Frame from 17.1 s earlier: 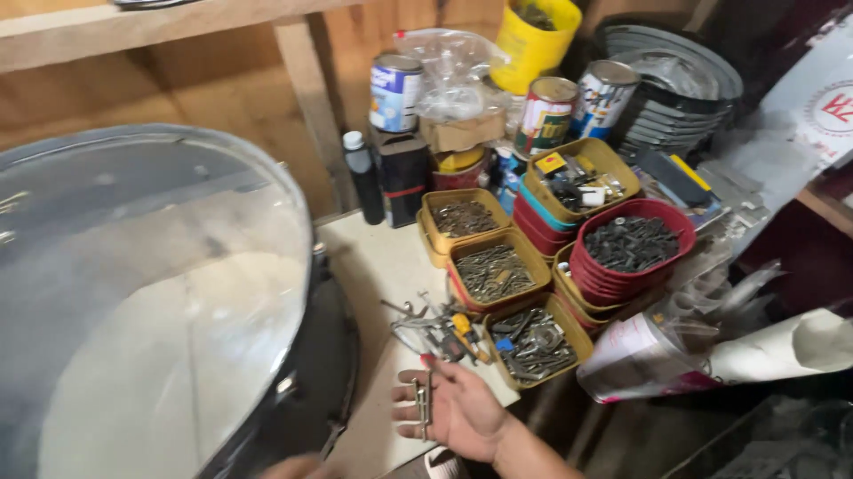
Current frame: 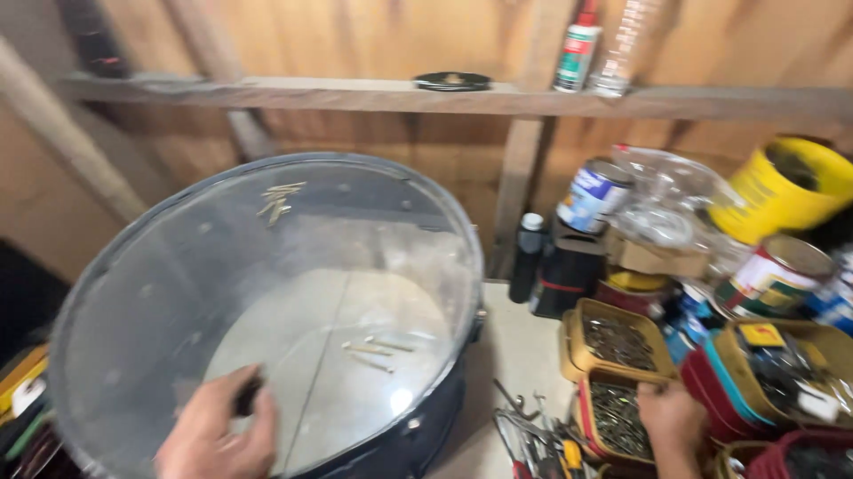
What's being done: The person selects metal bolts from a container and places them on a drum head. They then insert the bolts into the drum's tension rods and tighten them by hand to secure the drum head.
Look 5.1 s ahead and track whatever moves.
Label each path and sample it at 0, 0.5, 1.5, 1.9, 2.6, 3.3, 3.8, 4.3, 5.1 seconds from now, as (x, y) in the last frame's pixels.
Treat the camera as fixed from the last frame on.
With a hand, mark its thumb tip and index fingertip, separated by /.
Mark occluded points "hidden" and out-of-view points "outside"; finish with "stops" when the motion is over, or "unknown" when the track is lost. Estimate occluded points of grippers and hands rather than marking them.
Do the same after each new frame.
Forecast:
long steel bolt: hidden (489, 344) (277, 405) (278, 399) (302, 403) hidden hidden hidden (310, 345)
thin brass screw: hidden (283, 387) hidden hidden hidden (278, 361) hidden hidden hidden
left hand: (268, 389)/(253, 366) (273, 394)/(263, 379) (253, 409)/(255, 399) (259, 403)/(263, 395) (279, 423)/(274, 421) (250, 355)/(259, 358) (245, 213)/(252, 206) (270, 198)/(267, 194) (276, 362)/(277, 352)
right hand: (646, 384)/(663, 393) (488, 353)/(488, 342) (296, 415)/(287, 397) (298, 414)/(286, 398) (317, 372)/(338, 406) (319, 385)/(317, 370) (325, 368)/(316, 361) (338, 374)/(323, 370) (338, 320)/(346, 346)

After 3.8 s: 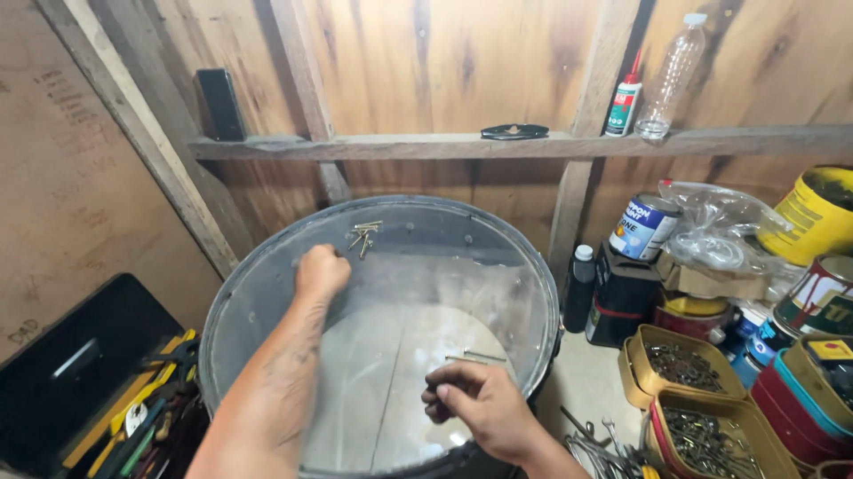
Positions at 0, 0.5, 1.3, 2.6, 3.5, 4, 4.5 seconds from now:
left hand: (336, 258)/(339, 252) (353, 245)/(348, 241) (413, 379)/(412, 370) (413, 391)/(402, 356) (416, 383)/(409, 387) (411, 378)/(408, 404) (414, 389)/(407, 384)
right hand: (442, 388)/(430, 383) (445, 397)/(430, 394) (445, 345)/(449, 370) (440, 359)/(451, 369) (448, 351)/(457, 367) stops

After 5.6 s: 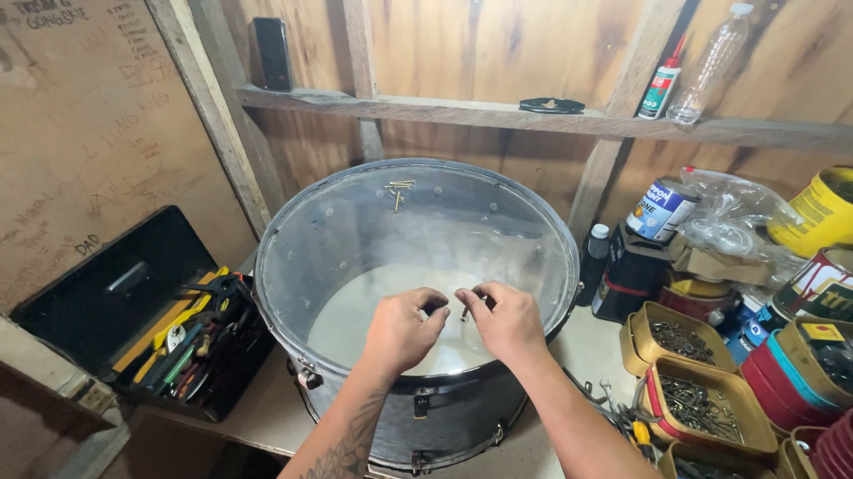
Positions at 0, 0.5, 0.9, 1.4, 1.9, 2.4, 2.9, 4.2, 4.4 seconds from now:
long steel bolt: (465, 310) (461, 299) (462, 301) (460, 299) (458, 298) (458, 299) (453, 296) (475, 316) (479, 309)
left hand: (446, 311)/(442, 302) (452, 317)/(448, 303) (457, 318)/(448, 306) (451, 313)/(442, 301) (450, 313)/(441, 302) (452, 313)/(442, 303) (444, 301)/(432, 298) (428, 307)/(429, 292) (411, 298)/(424, 280)
right hand: (460, 293)/(472, 298) (479, 273)/(475, 286) (481, 274)/(474, 286) (478, 278)/(477, 292) (478, 278)/(478, 292) (478, 277)/(476, 294) (472, 283)/(468, 300) (493, 317)/(478, 312) (499, 317)/(485, 311)

